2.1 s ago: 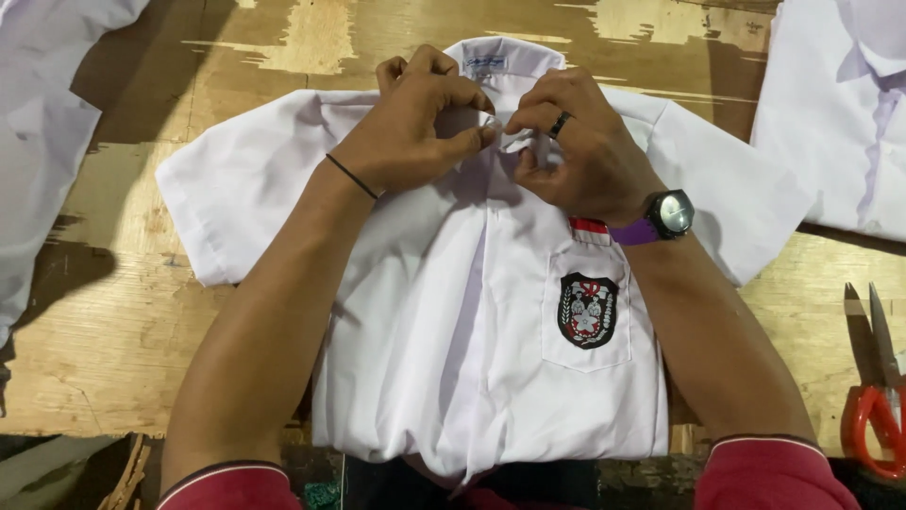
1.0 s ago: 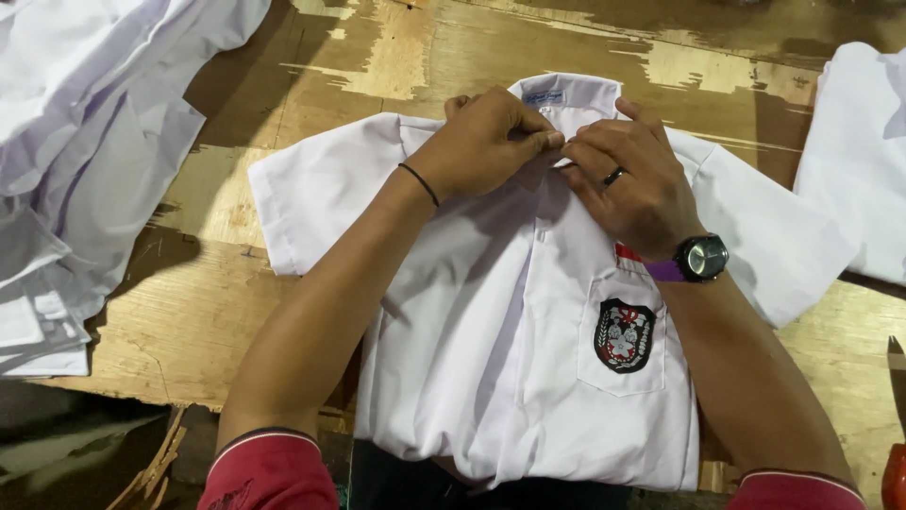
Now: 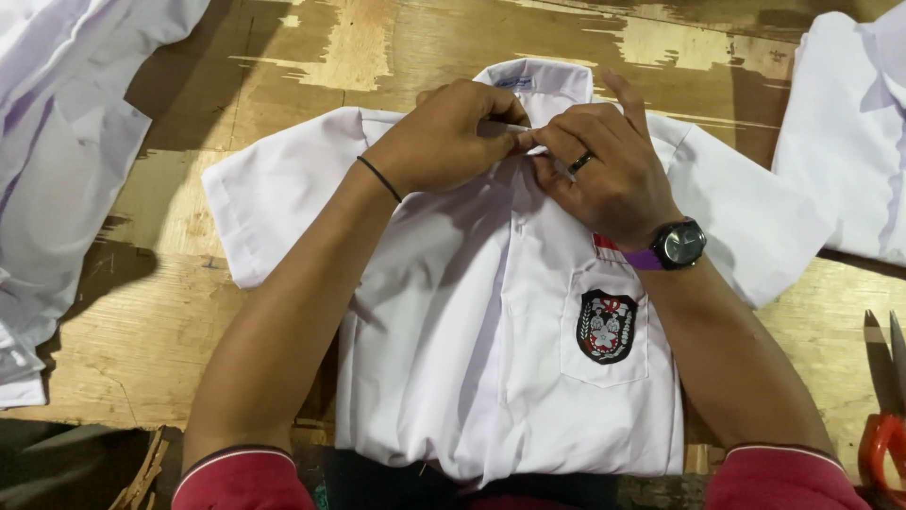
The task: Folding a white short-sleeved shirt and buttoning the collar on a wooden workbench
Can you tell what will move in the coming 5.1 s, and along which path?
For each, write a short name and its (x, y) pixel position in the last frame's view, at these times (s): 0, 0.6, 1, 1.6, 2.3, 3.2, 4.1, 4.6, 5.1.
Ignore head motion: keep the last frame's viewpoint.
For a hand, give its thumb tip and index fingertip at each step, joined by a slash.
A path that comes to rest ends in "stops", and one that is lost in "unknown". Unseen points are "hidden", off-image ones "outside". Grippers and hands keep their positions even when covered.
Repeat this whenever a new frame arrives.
left hand: (523, 134)/(519, 147) (533, 136)/(529, 152) (541, 159)/(543, 137) (502, 150)/(529, 142) (505, 133)/(516, 132) (525, 156)/(527, 151) (524, 135)/(529, 149) (513, 153)/(498, 148) (528, 140)/(529, 153)
right hand: (539, 143)/(541, 139) (534, 148)/(541, 142) (538, 150)/(551, 136) (527, 152)/(539, 146) (527, 165)/(538, 155) (557, 164)/(550, 151) (569, 166)/(568, 163) (554, 185)/(555, 173) (549, 152)/(542, 149)

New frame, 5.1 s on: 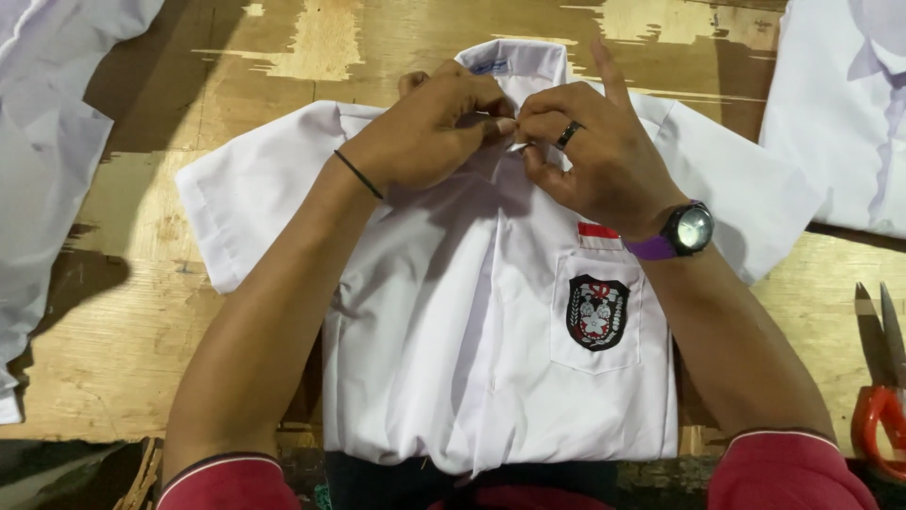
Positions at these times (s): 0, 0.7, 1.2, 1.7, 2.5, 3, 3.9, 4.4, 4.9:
left hand: (504, 125)/(505, 138) (501, 119)/(490, 142) (492, 130)/(499, 140) (496, 143)/(489, 146) (475, 131)/(488, 139) (484, 134)/(489, 135) (479, 136)/(487, 134) (460, 118)/(491, 132) (467, 123)/(488, 135)
right hand: (526, 136)/(518, 133) (524, 129)/(516, 123) (527, 132)/(517, 127) (527, 127)/(529, 125) (541, 140)/(529, 133) (529, 168)/(532, 131) (519, 161)/(523, 139) (549, 148)/(526, 145) (520, 151)/(522, 137)

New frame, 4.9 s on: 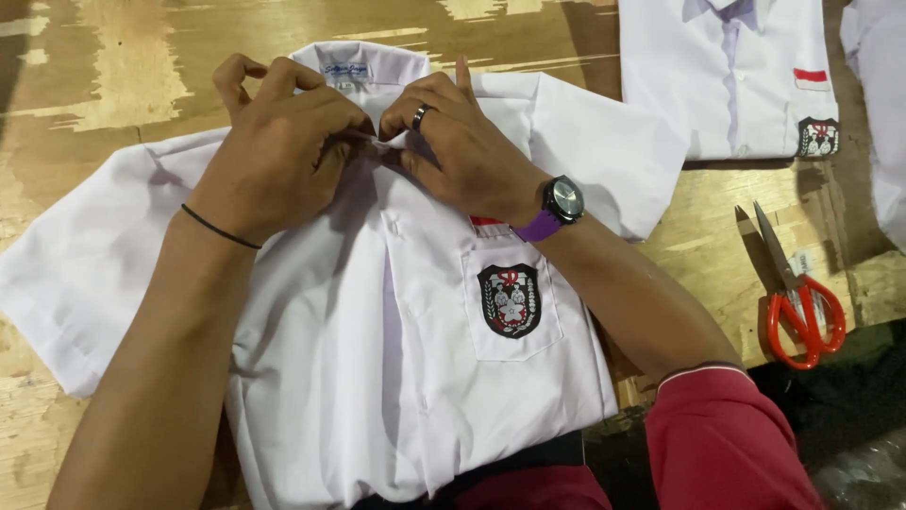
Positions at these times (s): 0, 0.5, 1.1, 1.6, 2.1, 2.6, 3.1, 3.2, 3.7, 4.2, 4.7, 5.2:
left hand: (332, 135)/(357, 143) (334, 143)/(362, 148) (334, 142)/(355, 154) (336, 150)/(365, 145) (338, 151)/(363, 152) (347, 162)/(372, 157) (372, 176)/(371, 158) (374, 181)/(371, 164) (349, 168)/(375, 149) (362, 169)/(363, 150) (368, 154)/(363, 168) (370, 161)/(367, 174)
right hand: (397, 152)/(392, 138) (394, 159)/(392, 140) (421, 155)/(389, 149) (394, 158)/(387, 144) (391, 163)/(389, 156) (389, 163)/(389, 158) (393, 156)/(391, 154) (389, 159)/(392, 160) (394, 161)/(389, 150) (399, 146)/(387, 136) (392, 165)/(387, 139) (396, 181)/(381, 146)

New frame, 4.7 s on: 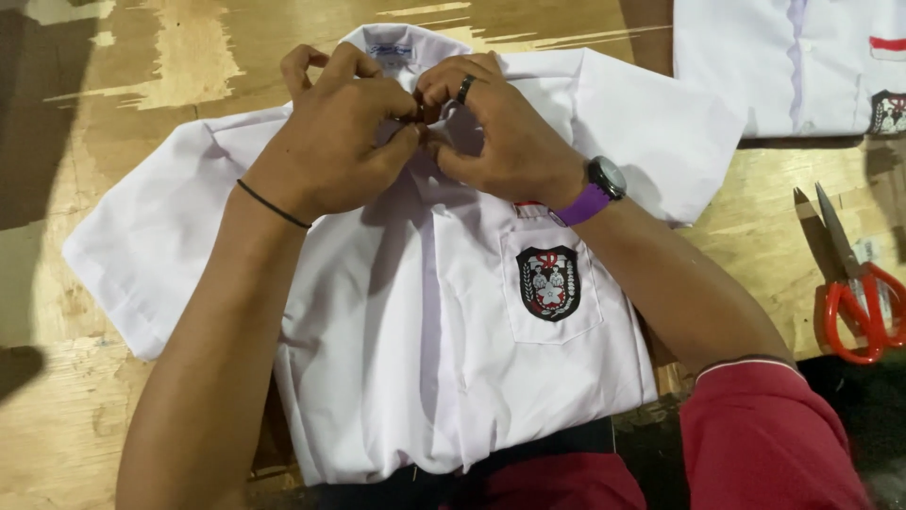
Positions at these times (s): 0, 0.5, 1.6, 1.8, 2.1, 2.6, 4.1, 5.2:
left hand: (409, 134)/(403, 148) (411, 141)/(407, 154) (417, 162)/(417, 145) (420, 162)/(417, 145) (408, 156)/(412, 140) (398, 104)/(387, 139) (426, 150)/(410, 126) (419, 139)/(397, 149)
right hand: (433, 144)/(429, 117) (435, 160)/(422, 124) (427, 143)/(433, 130) (429, 134)/(439, 133) (429, 142)/(434, 130) (434, 119)/(435, 116) (426, 138)/(446, 124) (481, 114)/(456, 108)

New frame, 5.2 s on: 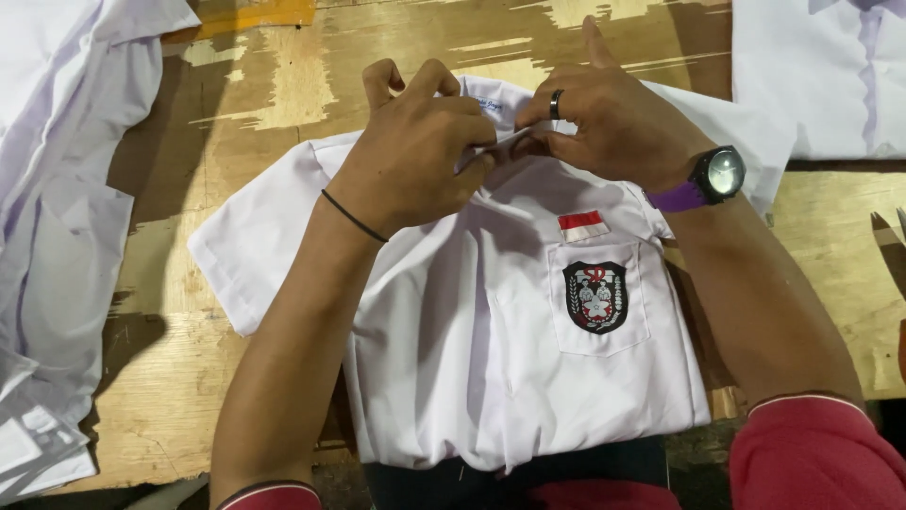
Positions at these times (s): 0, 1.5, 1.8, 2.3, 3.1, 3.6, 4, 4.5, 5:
white short-sleeved shirt with pocket crest: (498, 276) (496, 275) (496, 273) (494, 273) (492, 273) (494, 269) (492, 253) (492, 253) (488, 263)
left hand: (484, 156)/(464, 165) (463, 84)/(435, 71) (429, 104)/(425, 101) (423, 108)/(414, 120) (381, 94)/(400, 78) (372, 126)/(358, 123) (349, 72)/(316, 123) (378, 93)/(365, 68) outside/(521, 471)
right hand: (540, 135)/(517, 130) (541, 103)/(520, 104) (508, 101)/(511, 100) (504, 96)/(504, 88) (514, 98)/(494, 68) (582, 77)/(596, 80) (597, 57)/(608, 68) (532, 95)/(519, 61) (457, 124)/(474, 109)

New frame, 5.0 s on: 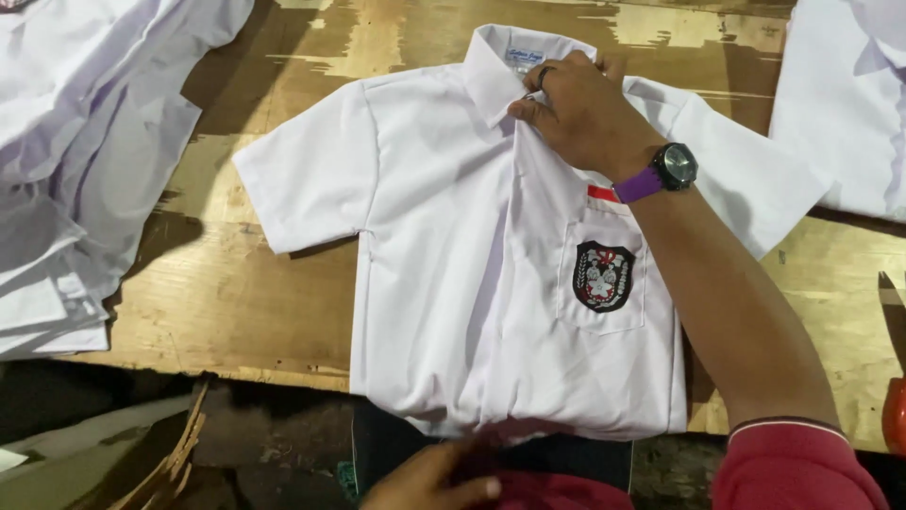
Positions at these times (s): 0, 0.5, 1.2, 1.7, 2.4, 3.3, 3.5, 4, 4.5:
white short-sleeved shirt with pocket crest: (512, 238) (520, 253) (525, 265) (527, 263) (527, 253) (521, 266) (519, 271) (523, 251) (527, 247)
left hand: (489, 477)/(498, 445) (484, 441)/(492, 416) (509, 470)/(493, 473) (526, 474)/(492, 459) (528, 492)/(517, 475) (504, 489)/(503, 467) (513, 490)/(502, 455) (443, 487)/(455, 449) outside
right hand: (513, 104)/(530, 95) (528, 95)/(543, 92) (535, 81)/(545, 90) (531, 82)/(537, 87) (523, 105)/(537, 83) (567, 273)/(566, 248) (547, 281)/(535, 254) (673, 349)/(653, 366) outside/(540, 500)

